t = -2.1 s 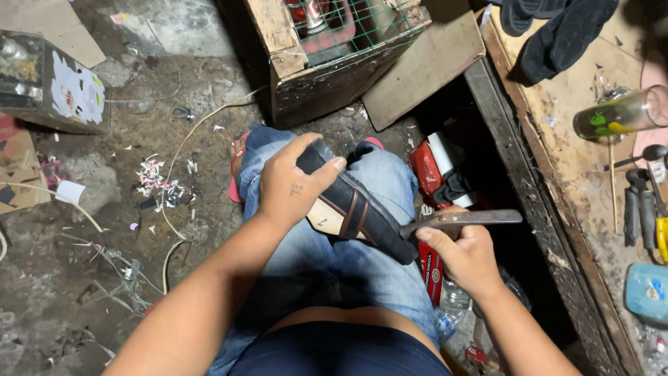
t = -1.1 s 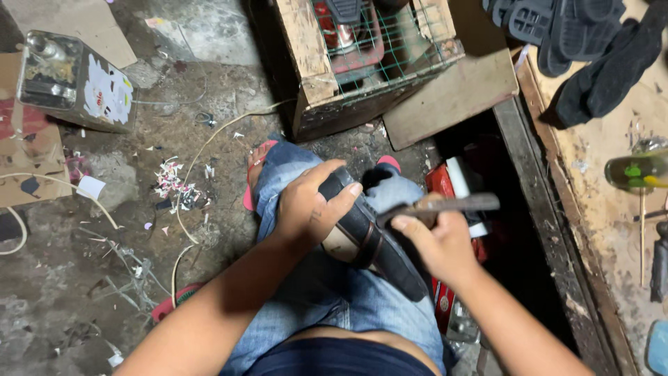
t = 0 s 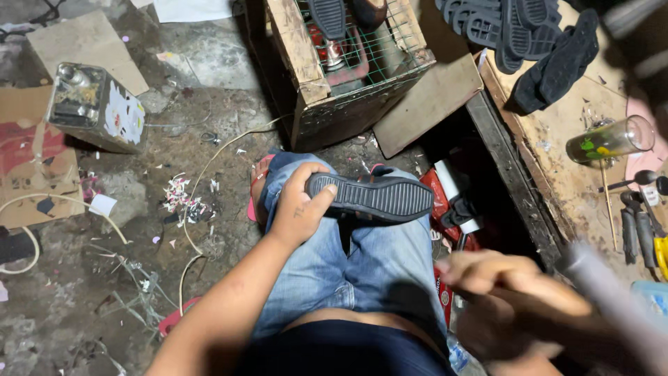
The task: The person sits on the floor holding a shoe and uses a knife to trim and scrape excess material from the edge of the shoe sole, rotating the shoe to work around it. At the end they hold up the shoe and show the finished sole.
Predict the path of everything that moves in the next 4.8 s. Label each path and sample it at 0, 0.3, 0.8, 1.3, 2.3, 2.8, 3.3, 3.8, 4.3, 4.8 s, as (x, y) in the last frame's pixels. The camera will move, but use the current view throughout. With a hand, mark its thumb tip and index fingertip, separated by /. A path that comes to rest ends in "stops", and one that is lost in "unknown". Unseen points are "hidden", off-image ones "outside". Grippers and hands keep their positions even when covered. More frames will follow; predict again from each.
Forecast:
black shoe with brown-trimmed strap: (371, 198) (372, 201) (374, 199) (380, 194) (383, 204) (387, 204) (386, 206) (371, 202) (373, 205) (378, 198)
cobbler's hammer with wooden handle: (605, 308) (470, 207) (496, 265) (598, 258) outside (452, 257) (481, 211) (436, 214) (430, 204) (387, 203)
left hand: (333, 188)/(327, 175) (333, 193)/(329, 178) (333, 188)/(330, 174) (338, 209)/(350, 180) (379, 201)/(404, 176) (377, 205)/(424, 187) (374, 204)/(412, 181) (342, 183)/(334, 143) (342, 186)/(336, 179) (347, 219)/(342, 180)
right hand: (489, 292)/(485, 269) (425, 259)/(439, 220) (426, 269)/(431, 252) (475, 268)/(466, 275) (435, 284)/(448, 275) (439, 288)/(455, 288) (464, 270)/(466, 269) (435, 266)/(446, 255) (433, 269)/(445, 255) (404, 263)/(411, 247)

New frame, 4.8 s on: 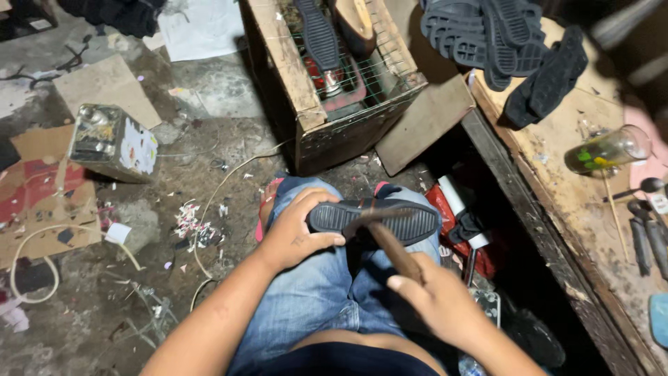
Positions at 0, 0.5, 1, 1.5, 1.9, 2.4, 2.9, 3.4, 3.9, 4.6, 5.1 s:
black shoe with brown-trimmed strap: (371, 220) (375, 222) (368, 219) (336, 274) (331, 270) (333, 264) (332, 263) (329, 271) (337, 274) (349, 278) (346, 279)
cobbler's hammer with wooden handle: (381, 225) (480, 230) (486, 258) (432, 286) (424, 277) (406, 242) (384, 218) (394, 242) (435, 317) (422, 328) (421, 336)
left hand: (341, 243)/(335, 204) (342, 241)/(336, 200) (339, 233)/(333, 194) (330, 223)/(332, 211) (327, 225)/(330, 211) (333, 222)/(333, 207) (332, 221)/(332, 207) (323, 221)/(321, 211) (327, 226)/(325, 212) (348, 237)/(341, 218) (340, 235)/(336, 218)
right hand: (400, 285)/(407, 269) (403, 289)/(411, 273) (438, 299)/(444, 275) (406, 298)/(406, 286) (398, 287)/(398, 275) (378, 258)/(387, 253) (359, 230)/(371, 233) (391, 270)/(389, 271) (428, 333)/(419, 291) (398, 318)/(401, 290) (396, 325)/(394, 297)

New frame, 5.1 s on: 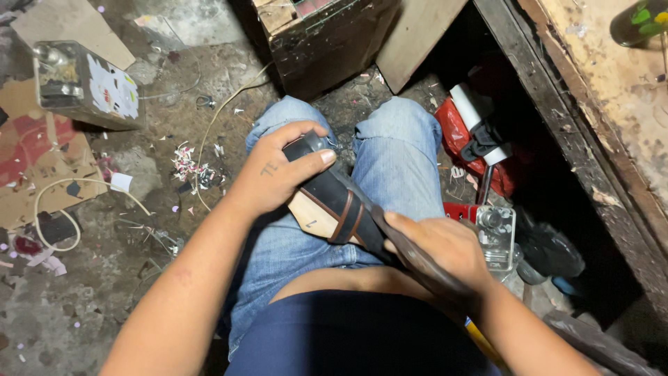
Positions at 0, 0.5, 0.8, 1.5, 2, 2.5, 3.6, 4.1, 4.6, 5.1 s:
black shoe with brown-trimmed strap: (337, 207) (341, 212) (353, 216) (373, 199) (370, 198) (362, 196) (369, 205) (366, 208) (358, 215) (346, 214)
cobbler's hammer with wooden handle: (423, 261) (439, 249) (428, 229) (447, 224) (431, 208) (426, 219) (438, 213) (438, 220) (420, 228) (402, 230)
left hand: (325, 158)/(322, 140) (310, 159)/(312, 146) (338, 175)/(332, 151) (363, 115)/(375, 122) (366, 119)/(381, 123) (361, 123)/(376, 131) (368, 140)/(379, 137) (363, 138)/(374, 134) (352, 184)/(360, 153) (331, 151)/(344, 152)
right hand: (396, 252)/(392, 222) (417, 254)/(421, 242) (399, 234)/(403, 223) (418, 222)/(427, 222) (396, 199)/(412, 201) (390, 202)/(407, 207) (399, 198)/(413, 212) (396, 205)/(410, 218) (390, 221)/(403, 226) (377, 221)/(388, 222)

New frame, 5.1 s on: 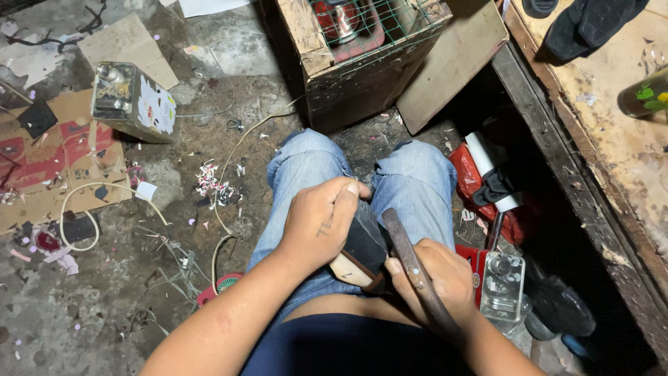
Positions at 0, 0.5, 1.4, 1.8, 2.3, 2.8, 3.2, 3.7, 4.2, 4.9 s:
black shoe with brown-trimmed strap: (363, 251) (367, 256) (381, 252) (364, 213) (330, 219) (322, 229) (313, 224) (313, 217) stops
cobbler's hammer with wooden handle: (415, 272) (431, 257) (432, 262) (491, 254) (400, 184) (388, 198) (372, 229) (364, 212) (357, 196) (357, 192)
left hand: (355, 190)/(366, 193) (361, 192)/(370, 193) (382, 183)/(381, 190) (382, 141)/(371, 139) (351, 122)/(334, 137) (336, 141)/(332, 152) (321, 143)/(318, 156) (321, 142)/(316, 159) (319, 139)/(315, 158) (316, 138)/(315, 155)
right hand: (391, 260)/(402, 263) (393, 257)/(411, 268) (405, 248)/(430, 259) (450, 253)/(452, 241) (358, 197)/(373, 167) (355, 187)/(364, 162) (343, 223)/(347, 188) (336, 200)/(339, 171) (333, 191)/(335, 163) (335, 191)/(339, 162)

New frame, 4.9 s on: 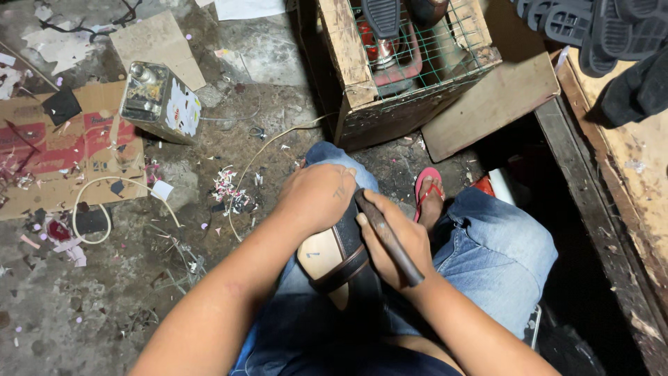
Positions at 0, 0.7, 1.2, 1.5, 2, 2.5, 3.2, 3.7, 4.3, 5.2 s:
cobbler's hammer with wooden handle: (386, 235) (388, 233) (392, 239) (392, 225) (397, 245) (400, 266) (402, 275) (404, 261) (404, 259) (412, 297)
right hand: (363, 231)/(370, 202) (363, 229)/(369, 200) (363, 228)/(366, 201) (364, 223)/(364, 200) (365, 228)/(366, 203) (367, 249)/(368, 219) (378, 257)/(368, 230) (377, 260)/(368, 240) (381, 247)/(369, 227) (381, 313)/(375, 265)

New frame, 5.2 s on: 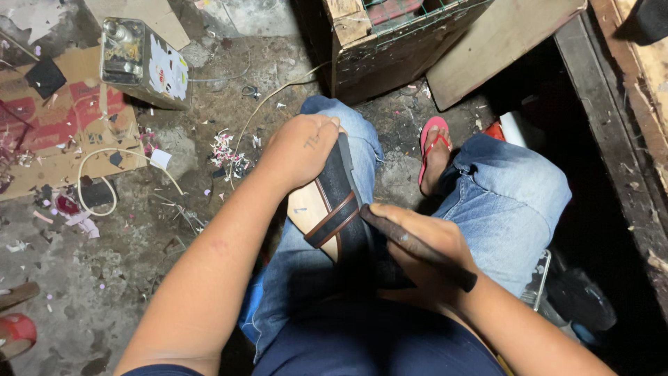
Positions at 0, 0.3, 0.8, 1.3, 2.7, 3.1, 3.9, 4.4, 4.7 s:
black shoe with brown-trimmed strap: (332, 209) (329, 210) (331, 209) (329, 216) (342, 232) (341, 238) (332, 228) (341, 223) (359, 235)
cobbler's hammer with wooden handle: (415, 245) (406, 240) (411, 245) (473, 251) (509, 272) (459, 233) (442, 208) (430, 214) (446, 197)
left hand: (335, 124)/(339, 137) (336, 123)/(333, 139) (337, 122)/(333, 138) (351, 142)/(340, 128) (377, 175)/(356, 134) (379, 176)/(358, 137) (350, 139)/(340, 130) (362, 161)/(360, 133) (380, 237)/(378, 152)
right hand: (384, 264)/(376, 216) (379, 268)/(368, 214) (387, 245)/(375, 205) (463, 269)/(485, 220) (478, 286)/(483, 251) (427, 247)/(429, 241) (396, 219)/(407, 219) (380, 219)/(410, 200) (393, 193)/(426, 173)

